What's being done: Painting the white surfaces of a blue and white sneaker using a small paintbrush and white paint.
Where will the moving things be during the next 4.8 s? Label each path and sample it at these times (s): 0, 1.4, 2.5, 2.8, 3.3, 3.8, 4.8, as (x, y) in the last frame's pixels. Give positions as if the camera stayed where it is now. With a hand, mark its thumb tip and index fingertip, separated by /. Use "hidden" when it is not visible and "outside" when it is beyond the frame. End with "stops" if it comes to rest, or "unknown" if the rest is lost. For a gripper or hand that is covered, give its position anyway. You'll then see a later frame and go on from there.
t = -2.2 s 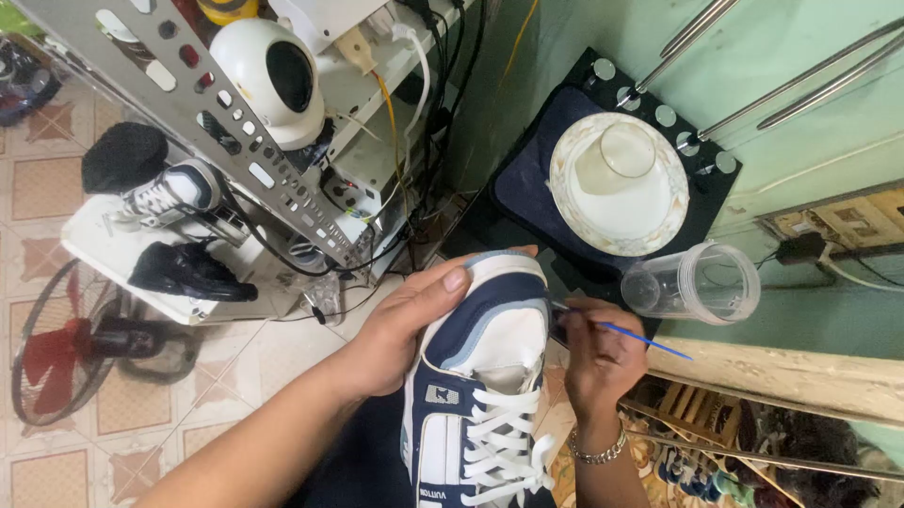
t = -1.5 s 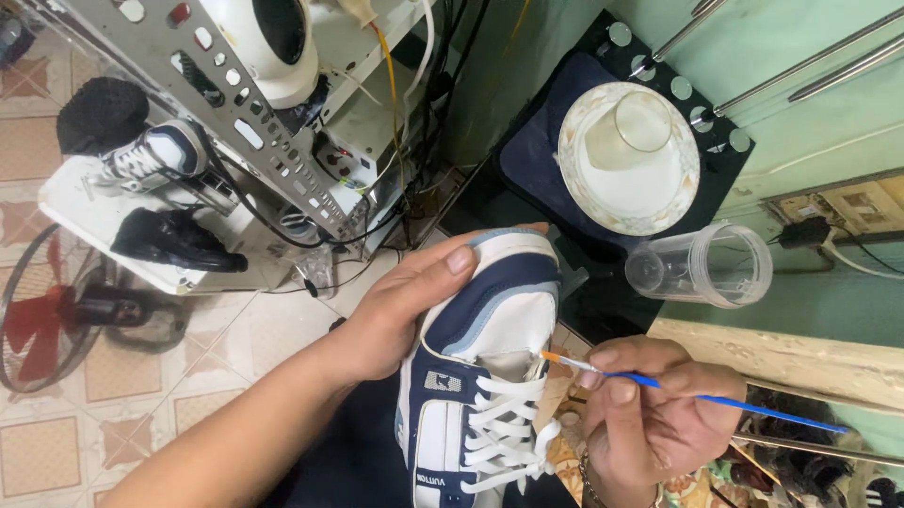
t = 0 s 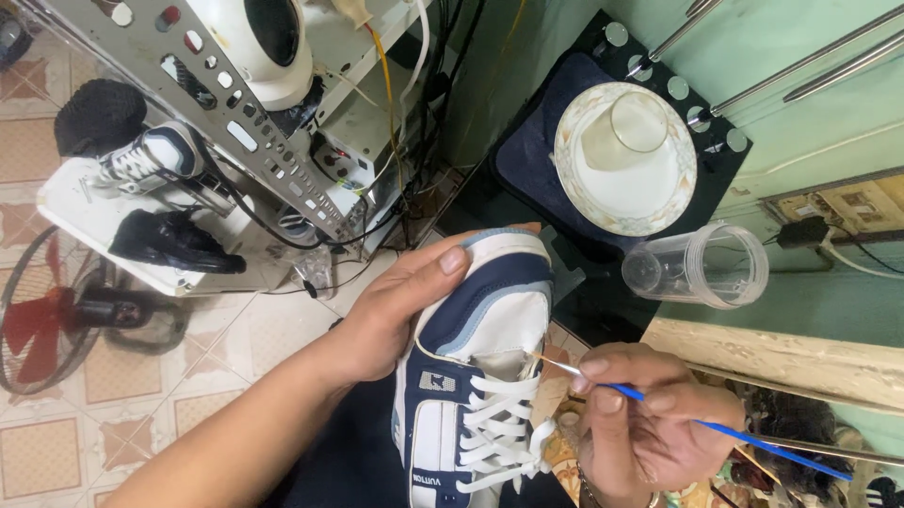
blue and white sneaker: (475, 378) (461, 375) (453, 381) (451, 379) (455, 376) (454, 381) (454, 396)
small blue paintbrush: (685, 413) (657, 345) (595, 324) (593, 321) (665, 384) (644, 382) (600, 420)
left hand: (462, 251)/(522, 240) (433, 242)/(498, 230) (416, 247)/(494, 233) (409, 249)/(490, 232) (418, 248)/(489, 232) (409, 256)/(469, 235) (406, 286)/(491, 251)
right hand: (604, 388)/(658, 394) (617, 320)/(643, 325) (556, 303)/(574, 307) (559, 301)/(576, 306) (633, 348)/(654, 366) (616, 363)/(637, 365) (563, 395)/(604, 398)

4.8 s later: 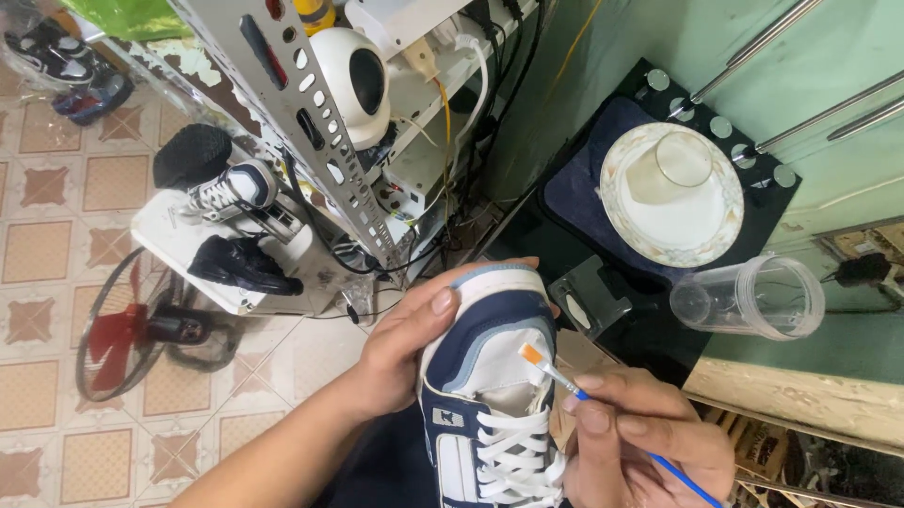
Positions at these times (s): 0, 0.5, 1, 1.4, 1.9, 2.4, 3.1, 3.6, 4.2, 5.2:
blue and white sneaker: (489, 401) (486, 401) (489, 401) (488, 401) (491, 402) (490, 401) (479, 383) (484, 376) (485, 381) (497, 388)
small blue paintbrush: (630, 435) (619, 431) (619, 429) (611, 429) (602, 430) (600, 434) (674, 366) (633, 361) (637, 362) (596, 417)
left hand: (448, 295)/(525, 268) (445, 295)/(523, 266) (449, 294)/(525, 268) (449, 294)/(525, 268) (454, 296)/(530, 267) (453, 296)/(525, 267) (472, 325)/(478, 220) (477, 315)/(489, 239) (483, 321)/(496, 239) (493, 338)/(509, 250)
right hand: (593, 409)/(634, 413) (580, 407)/(632, 412) (582, 399)/(626, 411) (573, 400)/(622, 408) (574, 412)/(622, 424) (575, 411)/(616, 423) (646, 331)/(671, 344) (594, 332)/(612, 339) (600, 336)/(620, 344) (552, 390)/(588, 397)

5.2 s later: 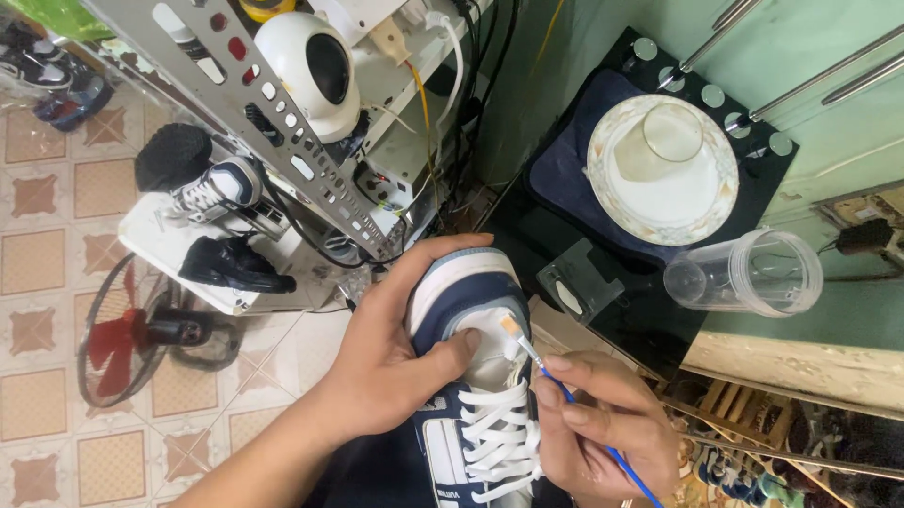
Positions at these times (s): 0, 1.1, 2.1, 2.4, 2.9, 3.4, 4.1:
small blue paintbrush: (585, 415) (584, 418) (653, 338) (637, 339) (630, 336) (626, 419) (586, 417)
left hand: (471, 340)/(484, 246) (474, 340)/(486, 245) (428, 271)/(469, 235) (435, 272)/(473, 238) (438, 272)/(467, 238) (497, 330)/(491, 241) (491, 337)/(492, 251)
right hand: (540, 388)/(575, 395) (544, 394)/(584, 401) (625, 312)/(647, 323) (604, 314)/(627, 324) (596, 313)/(618, 322) (597, 397)/(644, 416) (543, 390)/(580, 408)

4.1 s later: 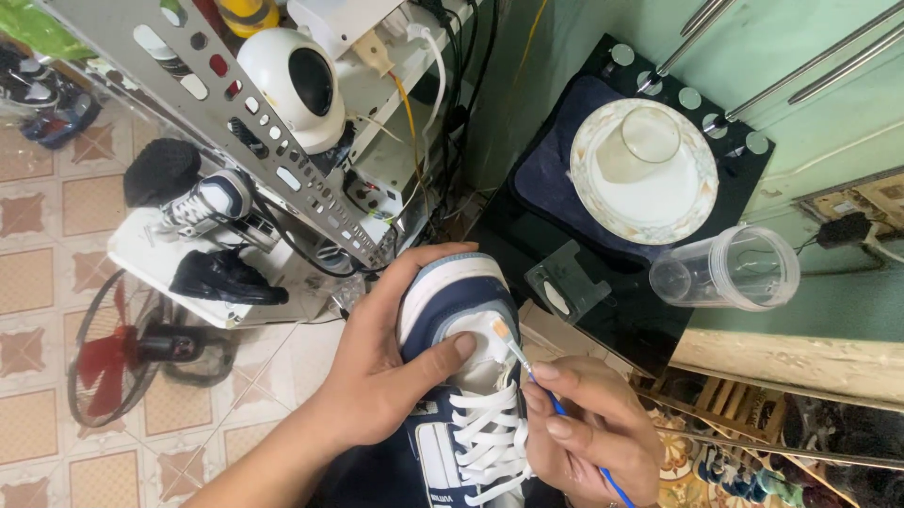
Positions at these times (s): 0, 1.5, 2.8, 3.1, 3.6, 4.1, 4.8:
right hand: (526, 393)/(561, 410) (537, 395)/(585, 410) (544, 409)/(585, 415) (539, 399)/(582, 407) (539, 396)/(582, 409) (536, 403)/(578, 414) (543, 399)/(580, 411)

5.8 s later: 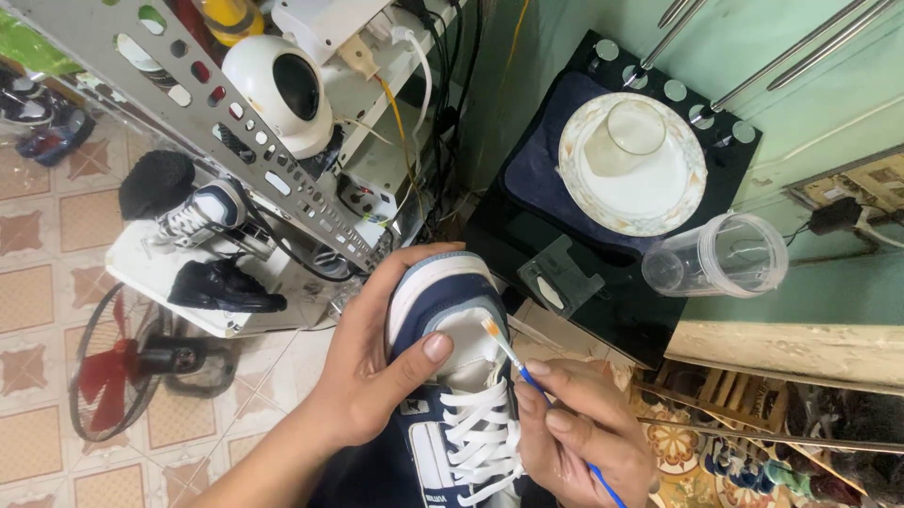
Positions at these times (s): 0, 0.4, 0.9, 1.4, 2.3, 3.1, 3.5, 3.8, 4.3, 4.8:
blue and white sneaker: (455, 392) (454, 393) (444, 374) (442, 366) (443, 374) (447, 375) (448, 376) (455, 378) (448, 384) (444, 382)
small blue paintbrush: (557, 416) (560, 418) (656, 354) (627, 313) (612, 308) (612, 310) (614, 315) (626, 369) (585, 399) (592, 411)
left hand: (451, 342)/(454, 255) (450, 338)/(456, 255) (390, 257)/(437, 235) (389, 249)/(426, 242) (393, 252)/(431, 243) (399, 254)/(441, 247) (405, 260)/(445, 249) (426, 262)/(465, 252) (449, 270)/(483, 257) (444, 266)/(479, 254)
right hand: (522, 391)/(560, 403) (530, 387)/(565, 403) (635, 320)/(660, 344) (601, 293)/(622, 301) (580, 293)/(599, 298) (575, 293)/(596, 302) (584, 296)/(604, 307) (596, 343)/(630, 353) (538, 364)/(579, 377) (537, 370)/(578, 381)

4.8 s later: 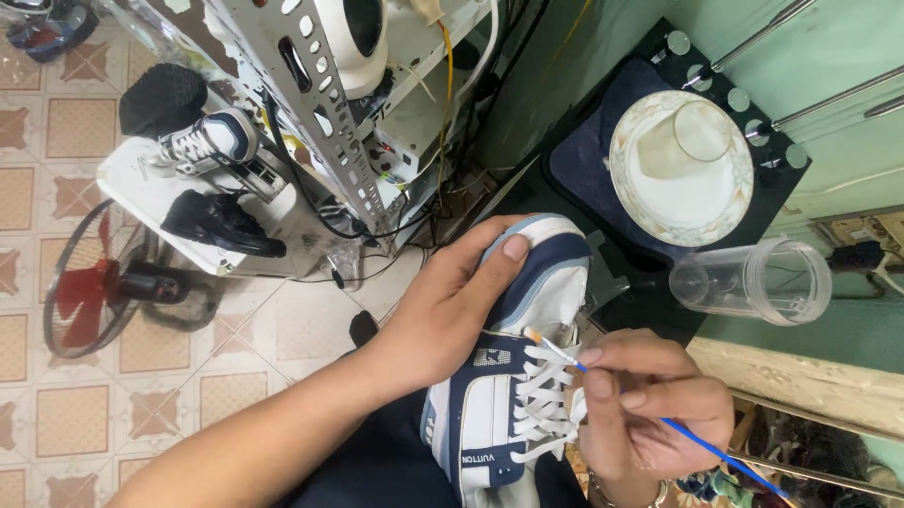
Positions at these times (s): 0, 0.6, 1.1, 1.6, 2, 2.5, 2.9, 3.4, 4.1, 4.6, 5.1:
blue and white sneaker: (503, 367) (504, 367) (504, 368) (501, 369) (502, 370) (501, 370) (502, 370) (500, 370) (504, 368) (469, 349) (474, 346)
small blue paintbrush: (658, 415) (644, 420) (628, 424) (647, 401) (643, 418) (640, 416) (637, 415) (651, 416) (654, 403) (653, 338) (622, 338)
left hand: (521, 245)/(550, 236) (523, 245)/(549, 235) (522, 248)/(548, 238) (520, 245)/(550, 236) (520, 248)/(549, 234) (519, 248)/(548, 239) (518, 250)/(548, 240) (517, 248)/(548, 237) (513, 250)/(544, 238) (416, 232)/(445, 215) (426, 230)/(458, 220)
right hand: (597, 366)/(645, 383) (578, 367)/(627, 382) (567, 369)/(613, 387) (582, 351)/(630, 371) (578, 360)/(626, 380) (572, 357)/(620, 378) (571, 358)/(620, 376) (581, 361)/(631, 378) (590, 353)/(640, 370) (627, 310)/(652, 326) (594, 306)/(613, 322)

